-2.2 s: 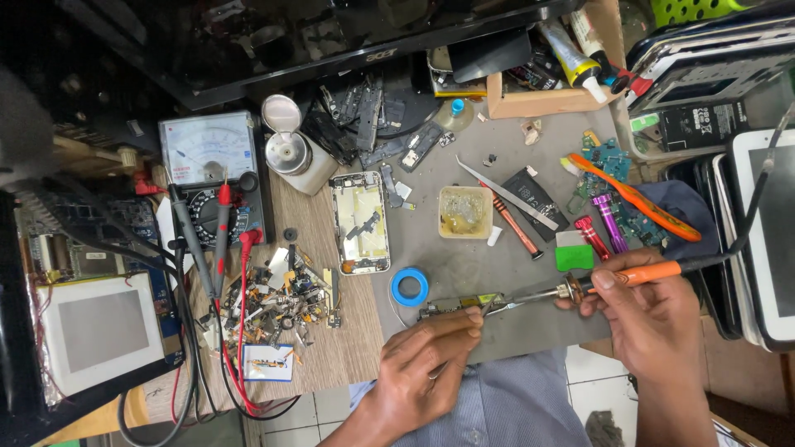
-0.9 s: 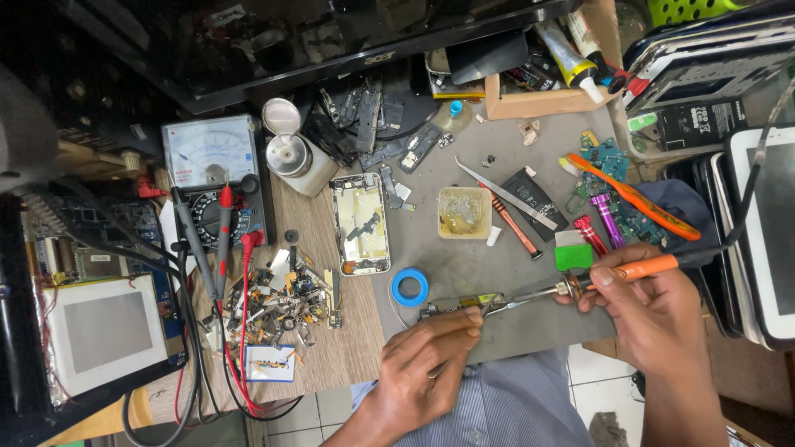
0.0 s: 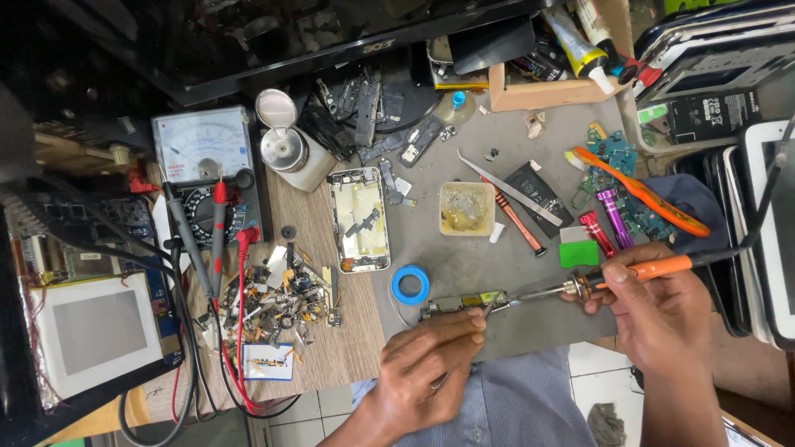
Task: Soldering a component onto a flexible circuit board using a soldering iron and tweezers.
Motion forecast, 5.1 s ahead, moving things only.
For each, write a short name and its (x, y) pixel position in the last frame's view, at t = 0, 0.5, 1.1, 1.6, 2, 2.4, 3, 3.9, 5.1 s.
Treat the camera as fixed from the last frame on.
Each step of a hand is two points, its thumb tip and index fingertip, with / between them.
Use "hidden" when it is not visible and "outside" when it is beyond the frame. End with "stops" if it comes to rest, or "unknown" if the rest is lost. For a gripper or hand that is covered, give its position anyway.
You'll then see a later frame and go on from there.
orange-handled soldering iron: (605, 282) (601, 283) (616, 277) (588, 271) (576, 262) (569, 258) (580, 265) (583, 271) (605, 289)
right hand: (611, 267)/(612, 276) (606, 274)/(606, 276) (631, 267)/(624, 271) (598, 261)/(601, 266) (581, 252)/(582, 261) (570, 252)/(572, 258) (590, 255)/(591, 267) (589, 261)/(591, 267) (615, 278)/(615, 283)

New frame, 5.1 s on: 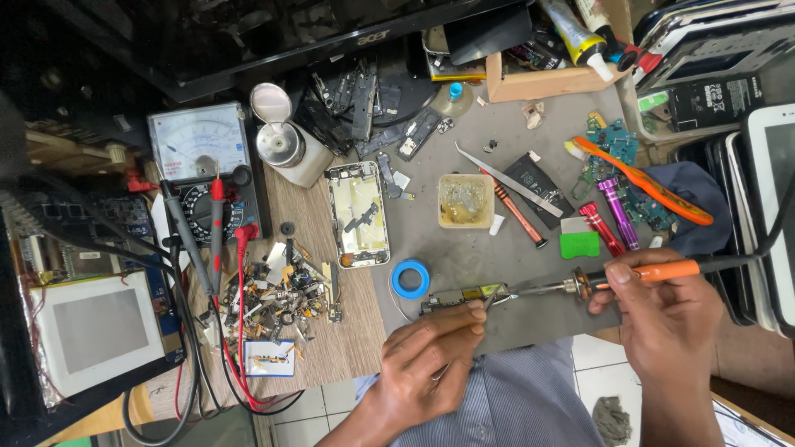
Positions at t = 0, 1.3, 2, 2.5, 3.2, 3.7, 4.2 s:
right hand: (617, 268)/(616, 273) (615, 260)/(614, 269) (622, 257)/(618, 266) (615, 259)/(614, 264) (610, 267)/(611, 267) (609, 273)/(605, 260) (607, 276)/(604, 259)

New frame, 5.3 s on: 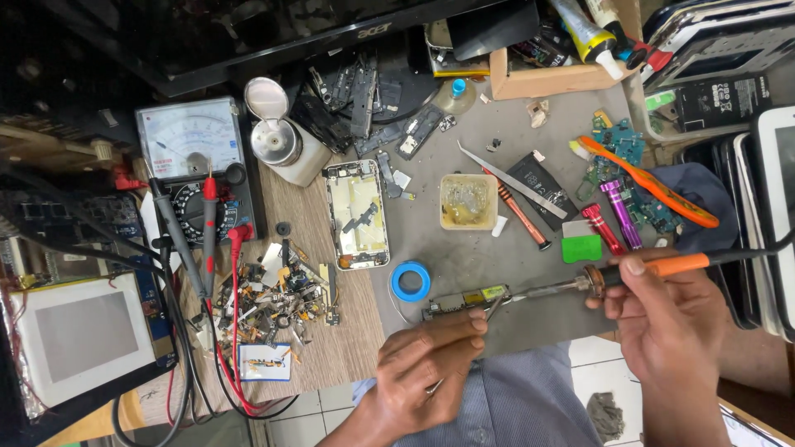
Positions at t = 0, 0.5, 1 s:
orange-handled soldering iron: (617, 276) (614, 279) (634, 275)
metal tweezers: (471, 335) (476, 335) (434, 329)
left hand: (473, 342)/(481, 345) (475, 354)/(484, 350) (414, 358)/(421, 345)
right hand: (628, 260)/(622, 265) (623, 263)/(620, 272) (649, 260)/(640, 261)

